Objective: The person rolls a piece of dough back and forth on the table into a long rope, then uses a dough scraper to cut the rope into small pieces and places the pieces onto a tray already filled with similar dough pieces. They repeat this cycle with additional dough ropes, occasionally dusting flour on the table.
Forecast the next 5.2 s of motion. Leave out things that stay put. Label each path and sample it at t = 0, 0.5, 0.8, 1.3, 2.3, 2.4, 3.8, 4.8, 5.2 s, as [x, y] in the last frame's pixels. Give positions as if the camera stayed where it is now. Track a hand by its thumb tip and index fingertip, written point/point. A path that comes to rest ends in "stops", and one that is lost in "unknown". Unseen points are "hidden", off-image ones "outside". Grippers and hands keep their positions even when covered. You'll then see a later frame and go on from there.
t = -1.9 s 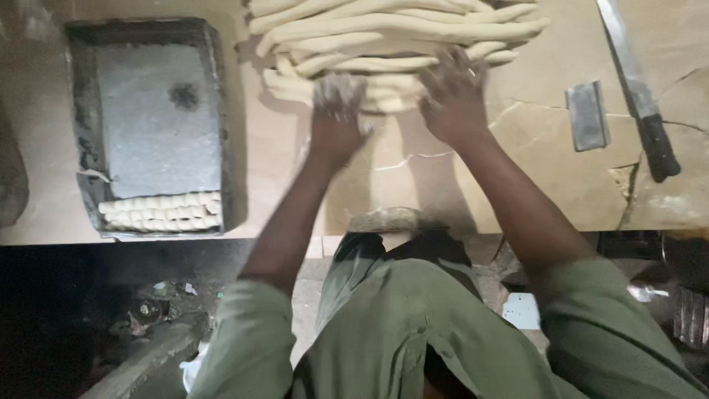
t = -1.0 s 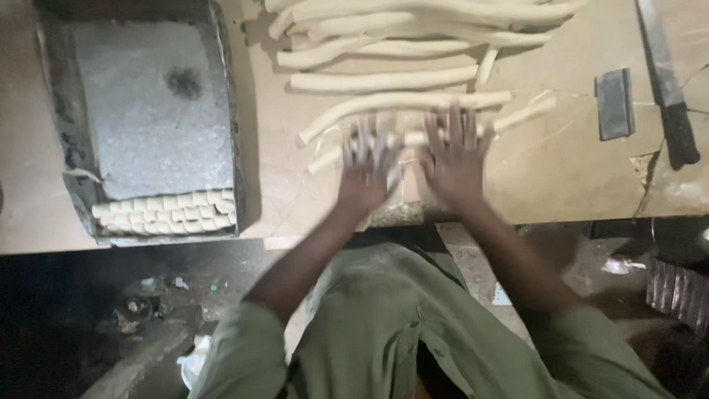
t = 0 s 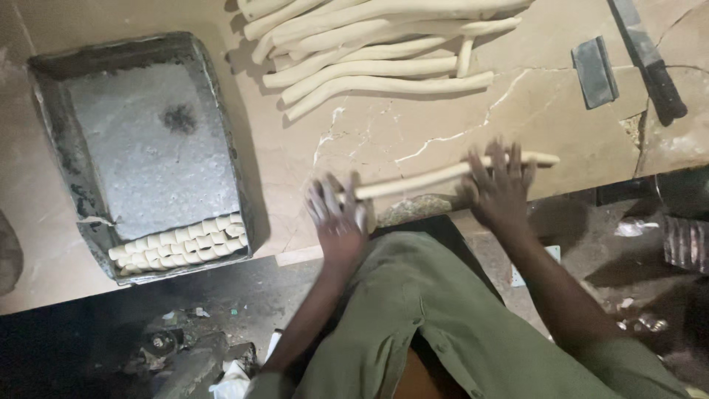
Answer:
long dough rope: [438, 176] [407, 156] [418, 184] [425, 153] [437, 153] [437, 153] [423, 154] [397, 157] [397, 158]
metal dough scraper: [594, 73] [594, 73] [594, 73] [540, 92] [366, 166] [359, 172] [449, 158] [513, 143] [573, 141]
left hand: [365, 204]/[350, 174] [338, 173]/[313, 147] [399, 217]/[372, 188] [346, 178]/[347, 159] [341, 187]/[338, 161] [346, 187]/[344, 164] [423, 170]/[422, 145] [491, 158]/[487, 131] [513, 155]/[513, 123]
right hand: [461, 178]/[471, 146] [501, 145]/[516, 105] [535, 155]/[557, 125] [529, 95]/[537, 79] [378, 189]/[377, 148] [378, 188]/[375, 153] [458, 173]/[467, 135] [518, 159]/[530, 127] [554, 154]/[576, 124]

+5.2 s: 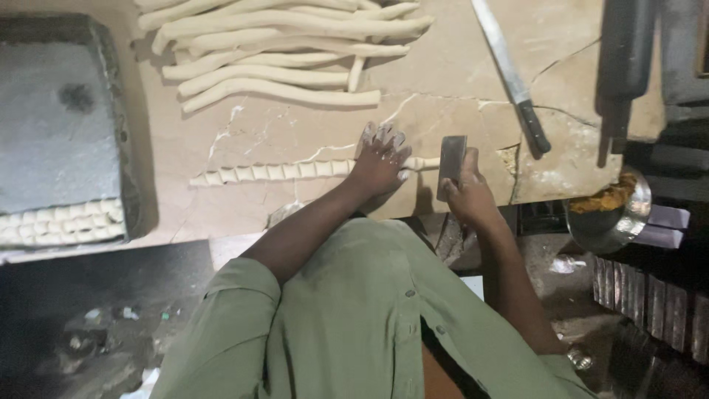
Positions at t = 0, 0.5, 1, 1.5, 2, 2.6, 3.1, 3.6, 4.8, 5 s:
long dough rope: [321, 170] [308, 170] [295, 171] [123, 168] [82, 200] [67, 199] stops
long dough rope: [282, 92] [282, 92] [282, 92] [282, 92] [282, 92] [282, 92] [282, 92] [282, 92] [317, 185] [318, 138]
metal dough scraper: [451, 166] [465, 130] [454, 96] stops
short row of cut dough pieces: hidden [388, 165] [378, 166] [378, 166] [378, 166] [385, 165] [302, 160] [56, 193] [30, 194] [30, 194]
left hand: [410, 175]/[412, 146] [390, 175]/[387, 140] [264, 185]/[254, 157] [127, 191]/[113, 163] [77, 216]/[67, 199] [362, 197]/[363, 162] [308, 166]/[307, 141] [77, 208]/[73, 190] [347, 216]/[345, 183] [327, 129]/[315, 91]
right hand: [444, 178]/[462, 153] [458, 141]/[481, 140] [301, 192]/[301, 161] [162, 179]/[155, 152] [133, 219]/[125, 190] [377, 182]/[379, 164] [314, 163]/[307, 146] [96, 201]/[81, 184] [359, 197]/[361, 168] [353, 96]/[369, 55]

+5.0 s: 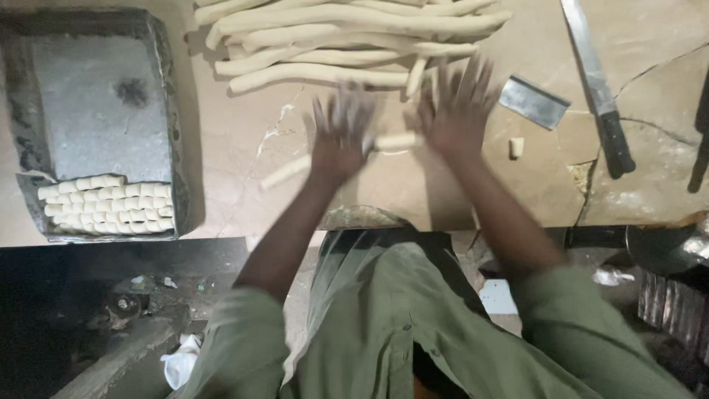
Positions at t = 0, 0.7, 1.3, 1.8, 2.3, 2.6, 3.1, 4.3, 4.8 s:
long dough rope: [371, 145] [360, 154] [361, 196] [361, 155] [362, 194] [362, 176] [345, 175] [365, 173] [366, 173]
metal dough scraper: [534, 103] [534, 103] [534, 103] [534, 103] [535, 103] [528, 78] [276, 191] [332, 173] [361, 176]
left hand: [380, 134]/[373, 93] [341, 150]/[335, 110] [307, 216]/[303, 183] [285, 145]/[268, 112] [363, 225]/[349, 188] [330, 182]/[330, 159] [264, 182]/[262, 161] [322, 180]/[324, 151] [349, 182]/[353, 155]
right hand: [414, 100]/[438, 54] [375, 118]/[399, 83] [427, 205]/[444, 177] [433, 142]/[452, 107] [515, 123]/[553, 91] [519, 79]/[547, 64] [289, 208]/[296, 173] [353, 186]/[365, 146] [378, 185]/[387, 150]

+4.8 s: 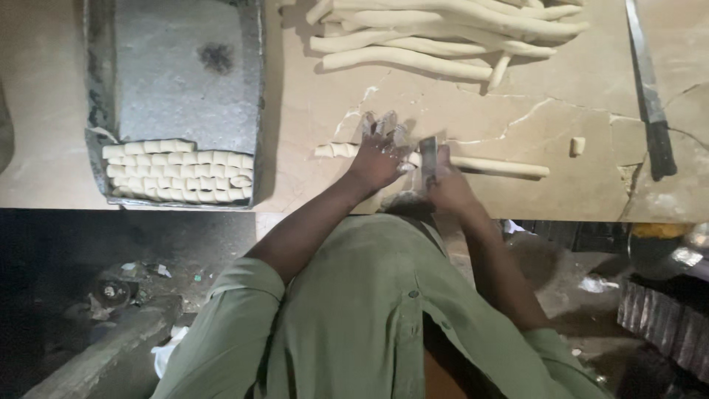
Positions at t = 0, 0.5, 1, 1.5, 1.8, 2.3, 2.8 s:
long dough rope: [430, 161] [427, 161] [420, 159] stops
metal dough scraper: [429, 162] [464, 165] [498, 167] [524, 168] [546, 165] [574, 168] [561, 180]
left hand: [408, 169]/[414, 143] [440, 171]/[442, 148] [468, 174]/[470, 150] [494, 176]/[498, 152] [509, 178]/[512, 156] [510, 186]/[520, 149] [356, 159]/[337, 130]
right hand: [437, 174]/[449, 141] [466, 180]/[482, 148] [492, 186]/[509, 151] [518, 187]/[538, 157] [536, 183]/[559, 149] [533, 179]/[540, 163] [469, 176]/[470, 154]

